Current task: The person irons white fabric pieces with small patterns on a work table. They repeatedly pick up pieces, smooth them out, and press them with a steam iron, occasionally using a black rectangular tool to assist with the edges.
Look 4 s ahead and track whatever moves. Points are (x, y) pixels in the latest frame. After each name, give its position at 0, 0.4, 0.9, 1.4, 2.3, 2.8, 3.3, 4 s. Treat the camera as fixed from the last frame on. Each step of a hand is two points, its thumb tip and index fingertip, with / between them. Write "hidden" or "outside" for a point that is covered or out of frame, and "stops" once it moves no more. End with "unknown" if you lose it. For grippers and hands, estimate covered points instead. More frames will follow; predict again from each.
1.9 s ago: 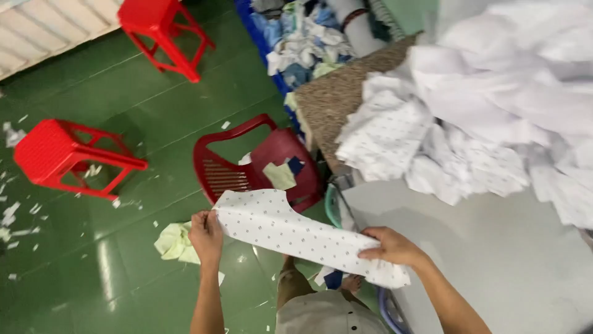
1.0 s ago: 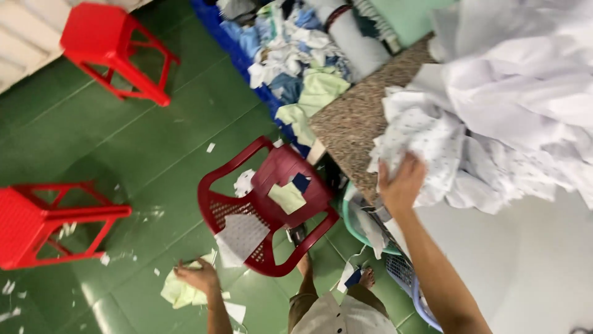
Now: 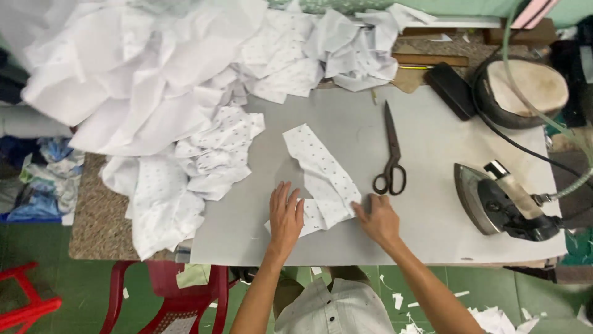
small dotted white fabric piece: (322, 181) (323, 196) (328, 202) (371, 176) (332, 211) stops
steam iron: (500, 204) (500, 204) (500, 204) (500, 204) (500, 204) (495, 209) (357, 215) (246, 222)
large dark scissors: (392, 156) (396, 153) (400, 134) stops
left hand: (302, 200)/(299, 190) (327, 181)/(338, 172) (340, 165)/(334, 166) (278, 169)/(285, 169) (317, 230)/(299, 207) (461, 281)/(463, 253) (246, 221)/(234, 204) (206, 245)/(200, 229)
right hand: (352, 206)/(369, 197) (375, 183)/(389, 167) (362, 195)/(363, 179) (447, 219)/(447, 214) (542, 231)/(534, 206) (499, 192)/(508, 182) (334, 209)/(351, 203) (207, 219)/(223, 206)

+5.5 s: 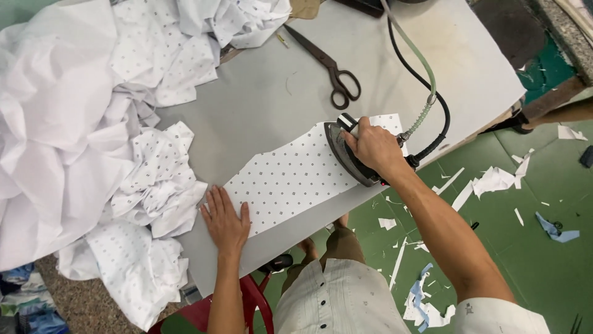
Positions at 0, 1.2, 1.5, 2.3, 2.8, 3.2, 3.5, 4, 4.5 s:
small dotted white fabric piece: (301, 173) (301, 173) (301, 173) (228, 264) outside outside stops
steam iron: (359, 151) (440, 77) (434, 73) stops
left hand: (246, 204)/(222, 189) (237, 205)/(212, 194) (220, 231)/(202, 237) outside outside outside outside (201, 312)/(184, 312) outside/(181, 332)
right hand: (344, 135)/(364, 136) (394, 50)/(408, 25) (311, 91)/(317, 62) (264, 248)/(241, 257) outside outside outside (236, 216)/(227, 211) (145, 268)/(136, 275)

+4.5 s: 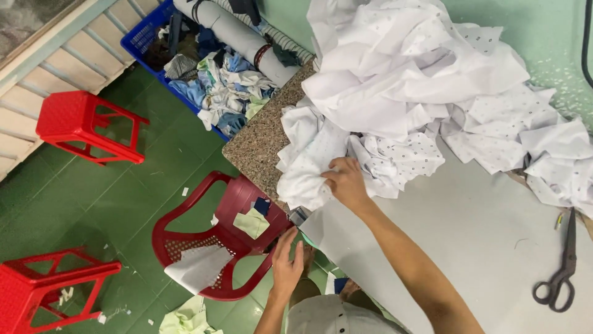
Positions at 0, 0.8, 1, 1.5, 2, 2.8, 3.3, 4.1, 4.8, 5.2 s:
patterned white fabric with blue writing: hidden (371, 209) (365, 198) (461, 247) (434, 234) (425, 234) (429, 229) (442, 283) (450, 298) (446, 224)
large patterned white fabric panel: hidden hidden hidden hidden hidden hidden hidden (585, 300) outside outside
crumpled white fabric piece: (308, 160) (310, 155) (304, 148) (298, 175) stops
large dark scissors: (563, 267) (563, 267) (563, 267) (563, 267) (563, 267) outside outside stops
left hand: (299, 245)/(298, 231) (317, 204)/(315, 181) (292, 174)/(299, 157) (343, 214)/(342, 182) (413, 272)/(412, 234) (412, 265)/(402, 234) (359, 237)/(358, 218) (370, 237)/(368, 221) (435, 306)/(457, 261) (402, 204)/(403, 182)
right hand: (326, 179)/(322, 175) (352, 231)/(354, 231) (378, 220)/(380, 223) outside outside (524, 275)/(558, 282) (439, 258)/(434, 265) (426, 279)/(457, 258) outside outside

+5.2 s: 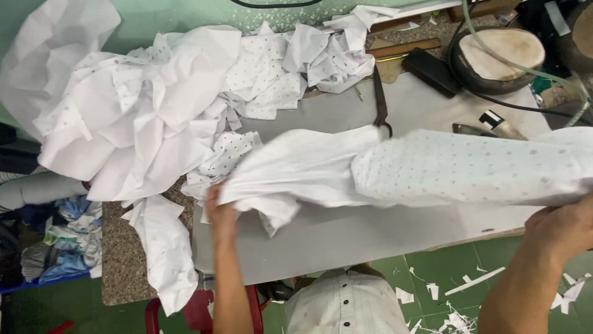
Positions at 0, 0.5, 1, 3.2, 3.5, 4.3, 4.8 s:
patterned white fabric with blue writing: (292, 172) (195, 191) stops
large patterned white fabric panel: (473, 169) (304, 201) (315, 198) outside (339, 274) (346, 210) (333, 220)
left hand: (240, 198)/(224, 184) (224, 244)/(205, 230) (250, 255)/(227, 260) outside (257, 220)/(259, 223) (273, 227)/(265, 210) (280, 271)/(265, 249)
right hand: outside (293, 238)/(292, 226) (363, 131)/(377, 117) outside (468, 193)/(472, 214) (396, 217)/(412, 198) (426, 234)/(430, 220)

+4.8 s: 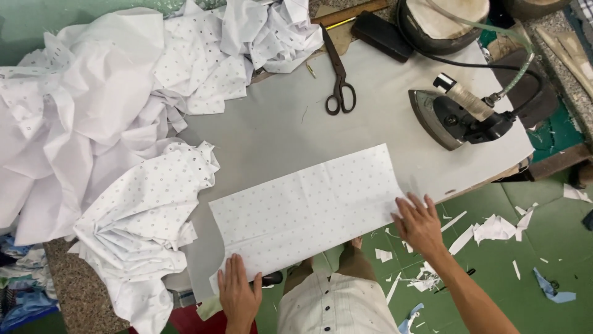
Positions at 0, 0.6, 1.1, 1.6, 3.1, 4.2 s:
steam iron: (454, 115) (457, 118) (412, 181) (237, 263) (354, 178) (291, 186)
left hand: (260, 275)/(240, 256) (341, 240)/(317, 224) (313, 240)/(292, 224) (204, 324)/(179, 325) (260, 226)/(239, 209) (231, 221)/(214, 209)
right hand: (397, 211)/(399, 197) (473, 109)/(471, 87) (402, 178)/(399, 157) (222, 283)/(222, 262) (342, 174)/(353, 161) (277, 196)/(272, 179)

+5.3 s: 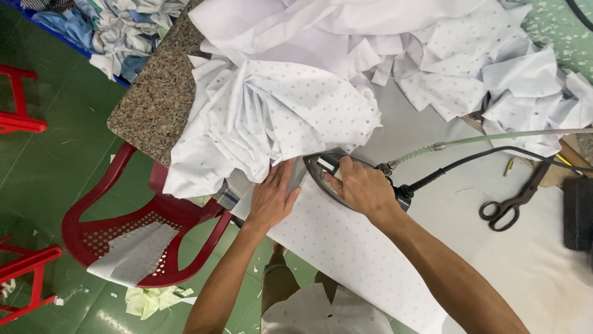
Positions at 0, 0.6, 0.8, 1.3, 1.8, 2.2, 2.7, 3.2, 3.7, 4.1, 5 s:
steam iron: (345, 181) (344, 193) (371, 223) (477, 296) (506, 318) (438, 310) (297, 227) (360, 252) (465, 303) (502, 318) (502, 320)
black rectangular block: (579, 213) (579, 213) (579, 213) (579, 213) (579, 213) (579, 213) (579, 213) (579, 213) (579, 213) (579, 213) outside
left hand: (298, 188)/(292, 161) (277, 210)/(274, 195) (332, 214)/(330, 190) (353, 213)/(349, 182) (353, 211)/(348, 181) (304, 210)/(297, 182) (199, 260)/(180, 239) (315, 229)/(311, 202) (355, 217)/(352, 186) (373, 216)/(367, 183) (432, 233)/(439, 218)
right hand: (331, 180)/(349, 173) (327, 172)/(348, 171) (357, 202)/(373, 208) (469, 272)/(477, 287) (505, 293)/(510, 305) (418, 299)/(432, 287) (275, 221)/(287, 212) (335, 225)/(351, 227) (450, 274)/(456, 285) (513, 278)/(507, 276) outside

